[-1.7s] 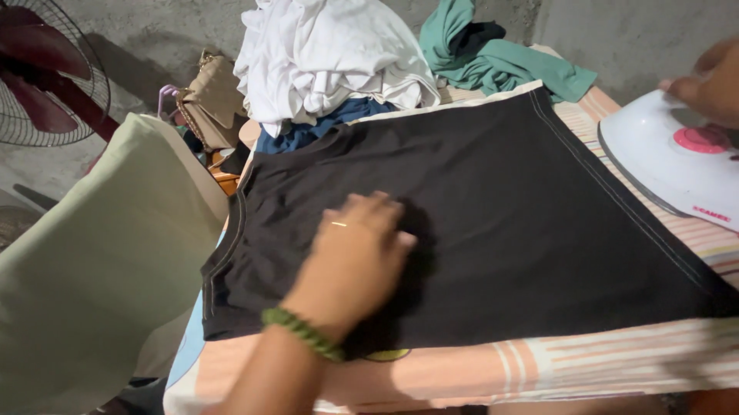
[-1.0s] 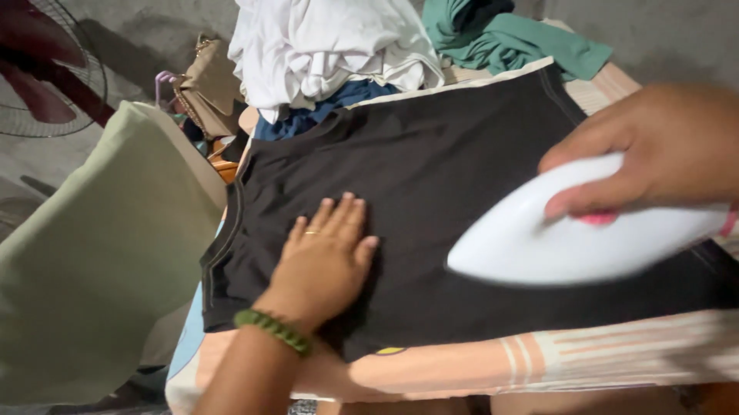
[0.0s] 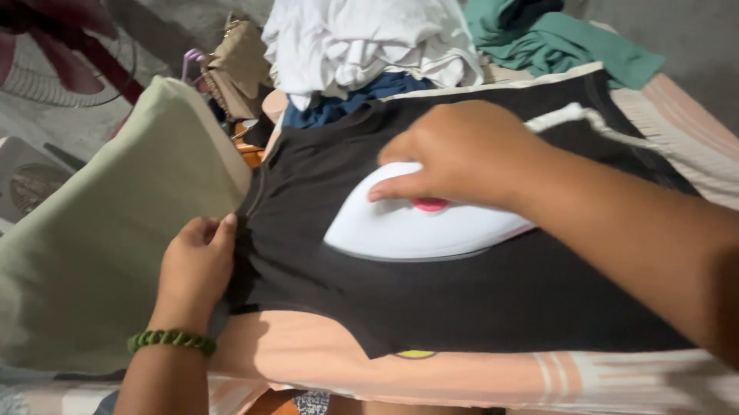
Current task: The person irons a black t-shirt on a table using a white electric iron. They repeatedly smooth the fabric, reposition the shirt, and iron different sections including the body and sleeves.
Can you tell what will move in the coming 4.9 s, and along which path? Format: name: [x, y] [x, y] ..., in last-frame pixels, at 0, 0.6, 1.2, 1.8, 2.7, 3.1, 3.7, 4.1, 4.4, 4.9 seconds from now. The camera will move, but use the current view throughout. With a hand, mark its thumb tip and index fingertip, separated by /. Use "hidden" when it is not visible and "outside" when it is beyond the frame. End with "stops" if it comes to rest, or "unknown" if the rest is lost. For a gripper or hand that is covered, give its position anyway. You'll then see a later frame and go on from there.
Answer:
white electric iron with pink dial: [425, 221] [329, 247] [518, 211] [582, 264] [657, 224] [521, 179] [467, 170] [393, 173] [358, 166] [367, 191]
black sleeveless t-shirt: [462, 271] [441, 262] [502, 218] [502, 218] [502, 218] [502, 218] [454, 221] [425, 224] [398, 225] [405, 245]
left hand: [231, 216]/[220, 226] [223, 262]/[200, 252] [370, 210]/[372, 185] [419, 244]/[416, 203] [439, 236]/[422, 191] [369, 184]/[367, 156] [276, 138]/[264, 130] [265, 143]/[253, 151] [255, 196]/[243, 201] [233, 208]/[239, 222]
right hand: [378, 201]/[400, 180] [268, 238]/[294, 208] [458, 176]/[480, 156] [552, 249]/[548, 229] [623, 181]/[653, 177] [482, 139]/[527, 130] [431, 143]/[457, 130] [348, 141]/[392, 139] [307, 120]/[362, 119] [320, 166]/[356, 151]

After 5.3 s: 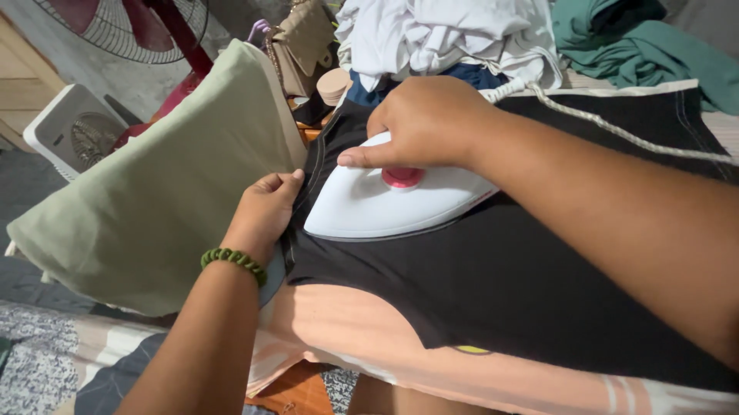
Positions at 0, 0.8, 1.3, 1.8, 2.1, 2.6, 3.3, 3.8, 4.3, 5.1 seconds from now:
white electric iron with pink dial: [398, 197] [636, 152] [706, 205] [736, 208] outside outside outside outside [647, 302] [659, 171]
black sleeveless t-shirt: [502, 242] [593, 217] stops
left hand: [300, 171]/[308, 187] [377, 172]/[371, 151] [470, 198]/[462, 160] [499, 227]/[495, 182] [545, 274]/[553, 221] [536, 262]/[524, 204] [526, 264]/[529, 212] [471, 296]/[478, 229] [493, 192]/[465, 134] [471, 187]/[454, 147]
right hand: [351, 169]/[398, 160] [606, 83]/[660, 102] [678, 160]/[706, 164] [711, 164]/outside [723, 80]/outside [726, 216]/outside [733, 278]/outside [721, 271]/[734, 260] [599, 256]/[634, 264] [624, 121]/[661, 110]

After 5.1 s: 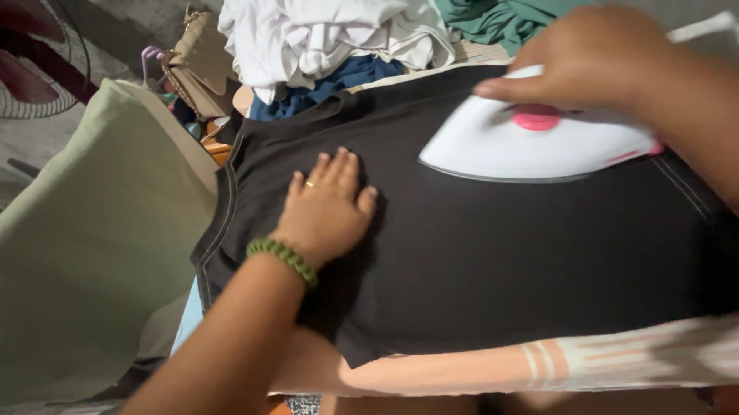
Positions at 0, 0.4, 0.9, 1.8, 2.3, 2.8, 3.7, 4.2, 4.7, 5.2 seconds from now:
white electric iron with pink dial: [533, 136] [403, 144] [314, 153] [317, 189] [280, 236] [414, 160] [584, 160] [599, 171] [652, 211] [667, 258]
black sleeveless t-shirt: [450, 219] [450, 219] [364, 226] [384, 239] [408, 238] [449, 210] stops
left hand: [370, 191]/[349, 153] [275, 164]/[258, 139] [218, 151]/[213, 153] [188, 221]/[188, 216] [183, 227]/[186, 224] [323, 192]/[296, 155] [391, 217]/[360, 173] [393, 230]/[388, 183] [412, 264]/[412, 210] [411, 268]/[415, 213]
right hand: [488, 97]/[523, 77] [350, 108]/[398, 99] [249, 111]/[311, 111] [259, 166]/[299, 145] [219, 225]/[263, 190] [355, 118]/[401, 106] [541, 113]/[583, 105] [558, 128]/[596, 130] [616, 173]/[642, 161] [650, 225]/[656, 203]

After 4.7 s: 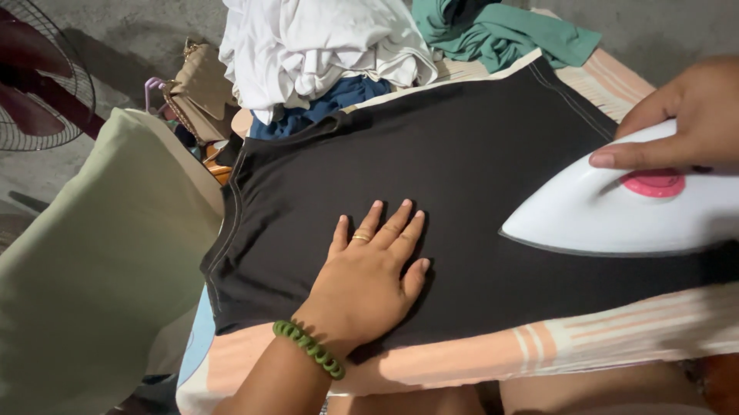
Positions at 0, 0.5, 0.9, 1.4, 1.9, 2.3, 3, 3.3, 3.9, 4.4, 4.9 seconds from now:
white electric iron with pink dial: [637, 205] [656, 248] [677, 249] [593, 132] [596, 100] [587, 102] [591, 80] [580, 76] [494, 102] [403, 126] [320, 154]
black sleeveless t-shirt: [450, 207] [450, 207] [450, 207] [450, 207] [450, 207] [462, 222] [453, 236] [441, 240] [441, 240] [441, 240] [421, 235]
left hand: [420, 264]/[416, 214] [419, 267]/[420, 217] [459, 285]/[452, 225] [469, 229]/[447, 179] [464, 133]/[453, 114] [485, 72]/[479, 65] [491, 49]/[483, 46] [413, 93]/[410, 80] [379, 165]/[376, 134] [269, 176]/[245, 152] [221, 166]/[226, 174]
right hand: [602, 172]/[624, 160] [637, 218]/[641, 198] [643, 177]/[659, 171] [548, 87]/[589, 70] [555, 55]/[583, 56] [548, 51]/[586, 58] [563, 27]/[572, 39] [555, 28]/[588, 40] [455, 69]/[480, 54] [357, 92]/[394, 88] [264, 125]/[309, 115]

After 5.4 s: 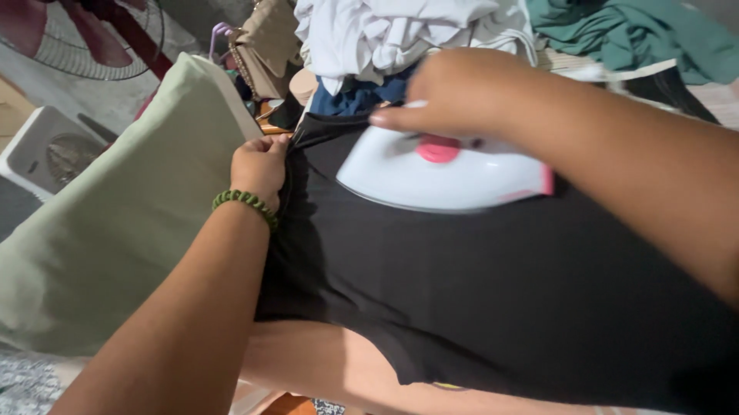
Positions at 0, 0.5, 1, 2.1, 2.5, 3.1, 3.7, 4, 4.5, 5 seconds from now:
white electric iron with pink dial: [439, 168] [414, 189] [593, 211] outside outside outside [613, 325] [708, 303] [683, 276] outside
black sleeveless t-shirt: [479, 242] [491, 248] [552, 221] stops
left hand: [284, 136]/[289, 142] [287, 135]/[286, 139] [430, 176]/[426, 148] [450, 203]/[440, 160] [499, 256]/[498, 201] [505, 362]/[539, 308] [420, 224]/[418, 178] [431, 232]/[424, 187] [425, 239]/[415, 194] [431, 237]/[422, 189]
right hand: [382, 127]/[438, 127] [357, 149]/[405, 145] [546, 163]/[582, 152] [730, 237]/outside outside outside [546, 270]/[599, 269] [642, 239]/[681, 236] [627, 220]/[665, 210] [701, 265]/[721, 263]

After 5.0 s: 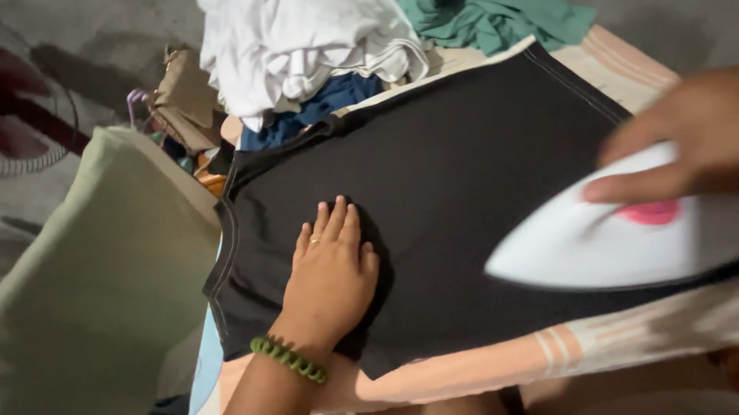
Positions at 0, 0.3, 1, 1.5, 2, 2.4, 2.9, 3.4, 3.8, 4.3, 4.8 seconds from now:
white electric iron with pink dial: [629, 233] [681, 191] [469, 226] [308, 265] [371, 202] [375, 214] [296, 284] [445, 239] [598, 190] [608, 253] [614, 204]
black sleeveless t-shirt: [445, 213] [445, 213] [445, 213] [411, 270] [406, 253] [413, 256] [418, 270] [433, 211] stops
left hand: [366, 246]/[347, 205] [376, 248]/[358, 204] [257, 259]/[229, 239] [184, 274]/[178, 285] [176, 273]/[167, 281] [204, 309]/[176, 309] [192, 330]/[172, 320] [255, 263]/[241, 240] [374, 253]/[347, 207] [375, 256]/[364, 208] [483, 383]/[470, 286]
right hand: [576, 204]/[597, 196] [617, 175]/[618, 177] [410, 197]/[459, 180] [232, 248]/[300, 218] [300, 179]/[354, 160] [317, 200]/[351, 171] [225, 276]/[297, 244] [392, 220]/[426, 195] [551, 169]/[576, 155] [583, 231]/[572, 205] [576, 167]/[596, 152]

